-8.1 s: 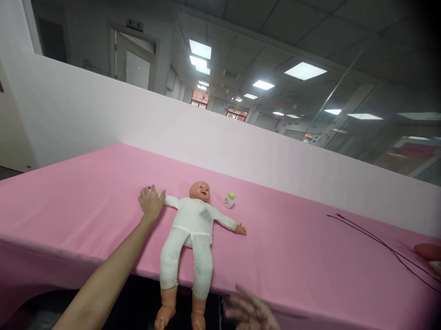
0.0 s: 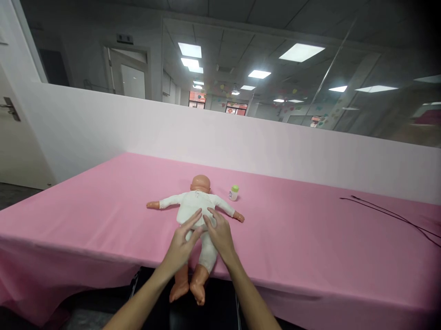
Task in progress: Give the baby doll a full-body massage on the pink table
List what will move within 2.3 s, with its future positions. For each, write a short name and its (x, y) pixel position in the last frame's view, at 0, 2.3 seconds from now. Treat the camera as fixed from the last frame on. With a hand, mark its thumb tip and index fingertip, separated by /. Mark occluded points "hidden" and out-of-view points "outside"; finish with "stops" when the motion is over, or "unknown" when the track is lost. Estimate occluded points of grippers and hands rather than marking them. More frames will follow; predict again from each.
left hand: (203, 225)/(204, 211) (194, 214)/(194, 219)
right hand: (206, 213)/(206, 206) (204, 217)/(201, 218)

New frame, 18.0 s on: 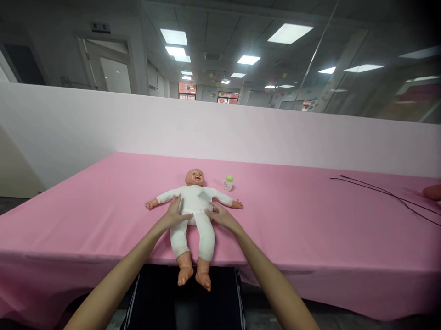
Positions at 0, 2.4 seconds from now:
left hand: (194, 211)/(186, 194) (173, 236)/(196, 224)
right hand: (207, 206)/(206, 202) (178, 251)/(189, 219)

